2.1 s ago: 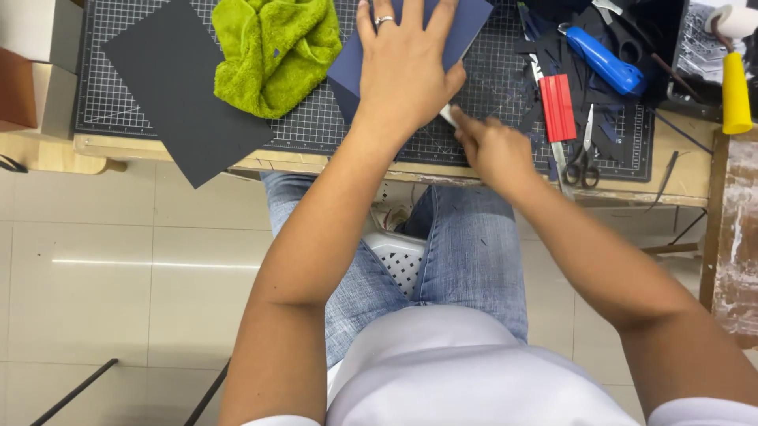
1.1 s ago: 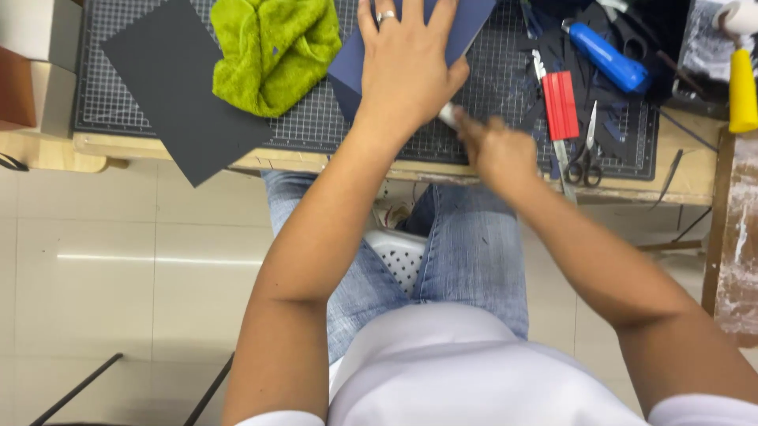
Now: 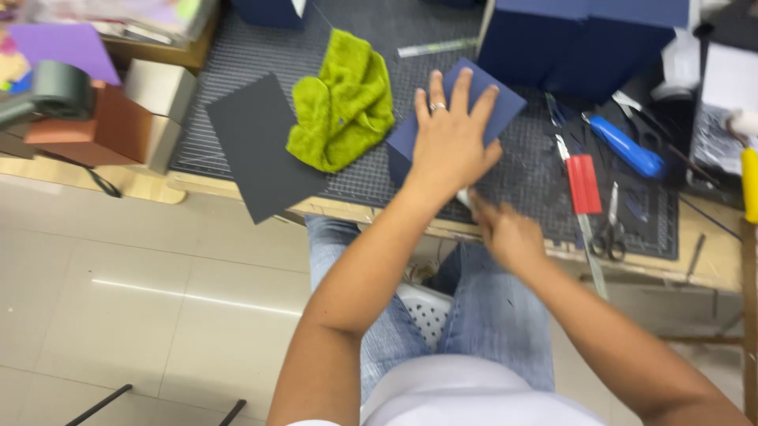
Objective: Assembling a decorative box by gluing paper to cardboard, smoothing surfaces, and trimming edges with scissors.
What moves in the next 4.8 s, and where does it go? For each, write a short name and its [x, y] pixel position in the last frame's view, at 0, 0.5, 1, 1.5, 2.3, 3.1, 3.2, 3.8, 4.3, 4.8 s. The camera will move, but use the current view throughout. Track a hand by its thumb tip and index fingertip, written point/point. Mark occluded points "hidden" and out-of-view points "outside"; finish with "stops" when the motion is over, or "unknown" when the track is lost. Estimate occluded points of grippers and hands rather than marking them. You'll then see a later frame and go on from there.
white bone folder: [467, 199] [496, 168] [470, 192] [497, 163] [474, 189] [463, 198] [452, 218] [449, 212] stops
right hand: [480, 212]/[474, 186] [498, 200]/[492, 177] [484, 204]/[479, 182] [502, 174]/[500, 155] [486, 205]/[483, 182] [475, 224]/[472, 199] [468, 235]/[461, 209] [465, 221]/[453, 203] stops

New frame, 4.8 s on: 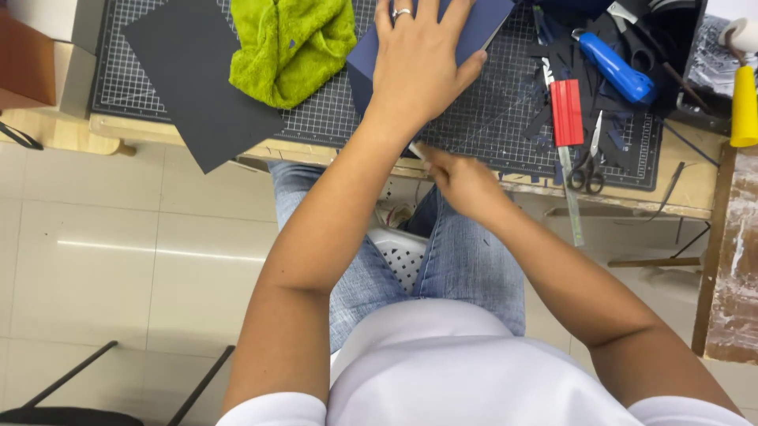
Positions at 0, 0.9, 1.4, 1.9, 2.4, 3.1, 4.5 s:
white bone folder: [418, 151] [417, 152] [426, 148] [436, 134] [420, 153] [420, 151] [464, 148]
right hand: [439, 161]/[425, 138] [434, 160]/[421, 139] [444, 159]/[433, 137] [443, 151]/[433, 133] [432, 161]/[422, 143] [431, 159]/[421, 143] [457, 129]/[446, 125]

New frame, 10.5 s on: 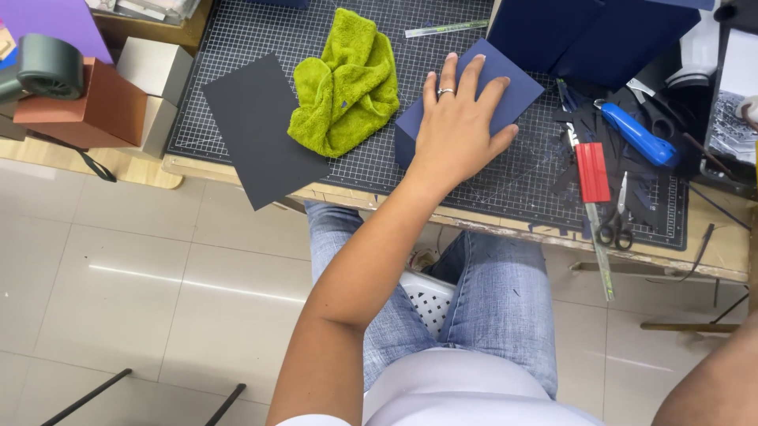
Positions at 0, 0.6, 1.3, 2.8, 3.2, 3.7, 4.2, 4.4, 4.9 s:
white bone folder: hidden [568, 214] [501, 224] [502, 224] [503, 225] [509, 222] [465, 210] [451, 204] [459, 211]
left hand: [511, 127]/[500, 84] [512, 128]/[501, 83] [516, 127]/[504, 82] [514, 127]/[504, 82] [514, 129]/[504, 83] [514, 140]/[510, 90] stops
right hand: outside/[757, 220] [583, 204]/[569, 196] [506, 212]/[509, 188] [508, 212]/[506, 187] [509, 212]/[507, 187] [505, 214]/[503, 192] [468, 220]/[464, 196] [462, 221]/[455, 197] [464, 221]/[455, 199]

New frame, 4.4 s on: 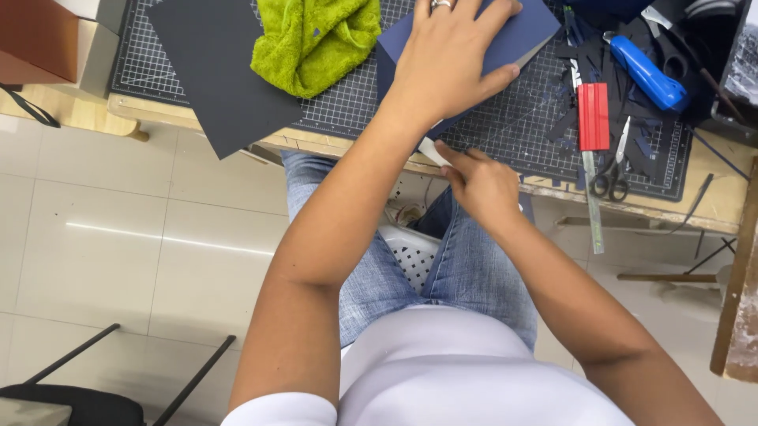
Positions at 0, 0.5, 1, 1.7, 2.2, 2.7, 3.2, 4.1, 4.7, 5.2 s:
white bone folder: [436, 155] [445, 163] [467, 134] [500, 114] [503, 112] [497, 113] [446, 148] [474, 129] [477, 127] [512, 197]
right hand: [448, 174]/[440, 147] [450, 174]/[441, 148] [480, 150]/[477, 124] [498, 131]/[500, 116] [505, 130]/[511, 101] [493, 135]/[497, 112] [462, 166]/[462, 135] [486, 151]/[478, 137] [489, 156]/[486, 135] [516, 184]/[503, 168]

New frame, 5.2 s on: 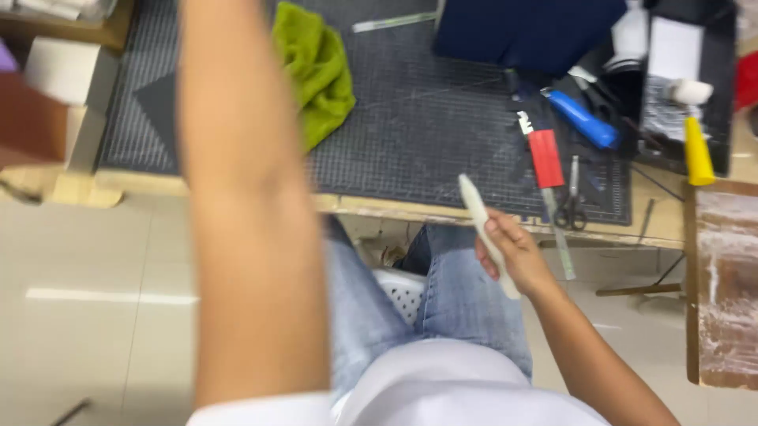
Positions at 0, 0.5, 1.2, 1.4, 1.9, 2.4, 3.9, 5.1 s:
white bone folder: [488, 235] [474, 230] [498, 230] [502, 201] [506, 169] [497, 180] [533, 154] [526, 208]
navy blue paper-covered box: hidden [393, 34] [440, 157] [445, 165] [432, 165] [419, 156] [419, 157] [418, 149]
right hand: [490, 224]/[476, 209] [474, 221]/[464, 205] [519, 211]/[500, 211] [495, 204]/[491, 188] [490, 159]/[497, 156] [479, 166]/[489, 152] [511, 144]/[523, 145] [509, 209]/[519, 183]

